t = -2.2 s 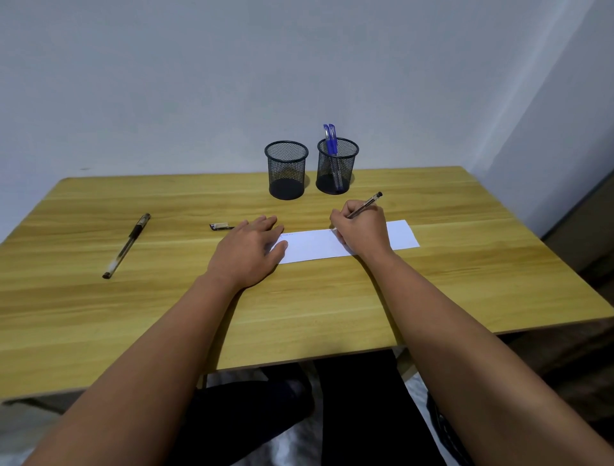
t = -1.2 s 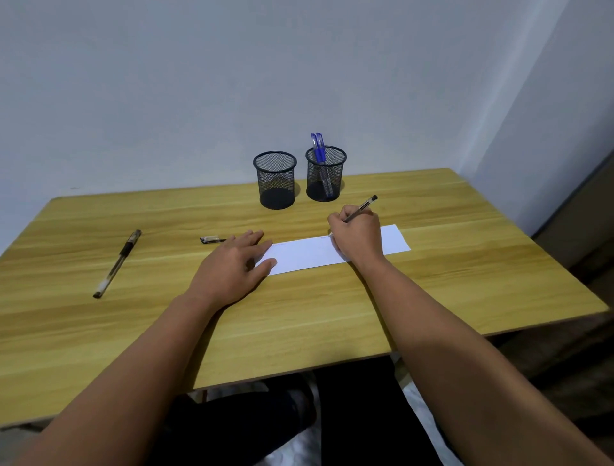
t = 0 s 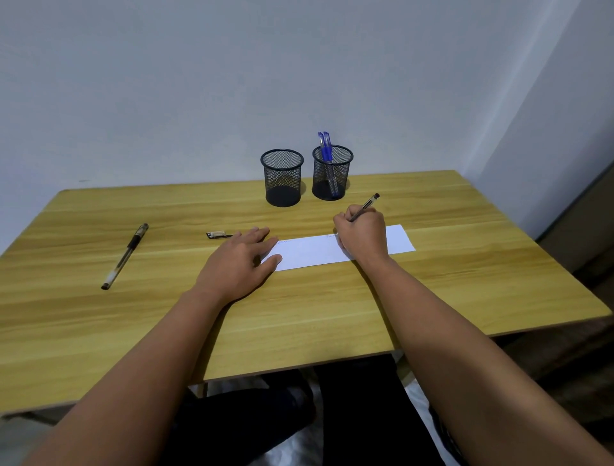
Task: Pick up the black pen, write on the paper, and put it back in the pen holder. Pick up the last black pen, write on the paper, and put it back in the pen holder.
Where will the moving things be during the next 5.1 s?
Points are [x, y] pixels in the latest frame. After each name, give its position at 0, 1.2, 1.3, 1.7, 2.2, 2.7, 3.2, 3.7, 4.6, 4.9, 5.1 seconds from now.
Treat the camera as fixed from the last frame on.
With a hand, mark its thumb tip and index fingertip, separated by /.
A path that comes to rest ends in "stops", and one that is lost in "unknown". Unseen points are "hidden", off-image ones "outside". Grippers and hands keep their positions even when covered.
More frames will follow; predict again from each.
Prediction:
black gel pen: [359, 212] [325, 199] [306, 204] [282, 213] [284, 209] [291, 197] [300, 136] [270, 144] [277, 169] stops
clear pen cap with black clip: [218, 235] [216, 237] [217, 236] [225, 218] [246, 209] [262, 198] [281, 105] [263, 118] [265, 147] stops
left hand: [276, 256]/[276, 238] [219, 238]/[220, 231] [219, 236]/[221, 233] [230, 223]/[235, 213] [245, 213]/[249, 205] [257, 197]/[256, 195] [269, 166]/[250, 144] [288, 182]/[269, 160] [109, 237]/[123, 233] [100, 243]/[120, 240] [116, 240]/[130, 234]
right hand: [340, 220]/[345, 231] [309, 189]/[308, 199] [301, 195]/[295, 202] [280, 212]/[280, 212] [283, 207]/[282, 207] [295, 195]/[292, 198] [300, 148]/[303, 142] [273, 153]/[271, 147] [177, 217]/[170, 223] [130, 252]/[155, 251] [125, 253]/[151, 254]

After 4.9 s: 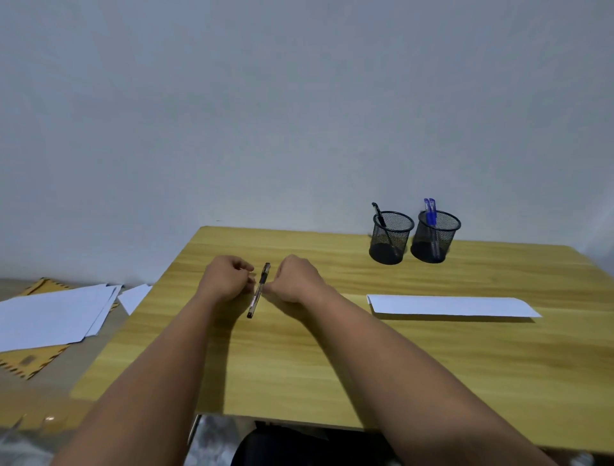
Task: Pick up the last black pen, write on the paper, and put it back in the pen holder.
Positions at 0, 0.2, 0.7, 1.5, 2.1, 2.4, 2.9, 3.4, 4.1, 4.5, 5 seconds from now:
black gel pen: [259, 290] [260, 289] [281, 285] [432, 228] [451, 223] [462, 231] [481, 291] [484, 297] [491, 287] [488, 288] [485, 288]
clear pen cap with black clip: [266, 270] [268, 270] [263, 271] [402, 240] [426, 239] [425, 252] [320, 279] stops
left hand: [237, 275]/[250, 274] [248, 275]/[259, 271] [259, 273]/[268, 259] [404, 245]/[401, 255] [433, 239]/[432, 256] [432, 257]/[426, 269] [316, 279]/[313, 273] [399, 311]/[392, 293] [389, 307]/[389, 292] stops
right hand: [261, 287]/[278, 289] [257, 287]/[276, 292] [282, 286]/[294, 279] [420, 226]/[411, 237] [443, 217]/[431, 232] [465, 224]/[452, 230] [467, 292]/[466, 281] [463, 291]/[465, 288] [456, 274]/[469, 294] [456, 279]/[468, 298] [454, 279]/[468, 298]

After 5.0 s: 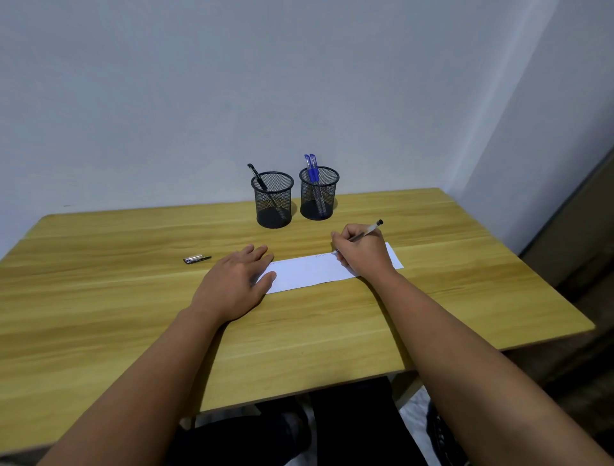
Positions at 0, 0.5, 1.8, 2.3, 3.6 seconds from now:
black gel pen: [358, 237] [360, 236] [377, 223] [327, 215] [270, 234]
clear pen cap with black clip: [196, 258] [196, 258] [196, 258] [196, 260] [248, 215]
left hand: [270, 274]/[271, 256] [271, 274]/[271, 255] [272, 275]/[271, 253] [191, 267]/[192, 258] [243, 206]/[248, 215]
right hand: [333, 233]/[344, 250] [340, 236]/[352, 252] [349, 218]/[359, 236] [316, 208]/[313, 212] [270, 238]/[269, 240]

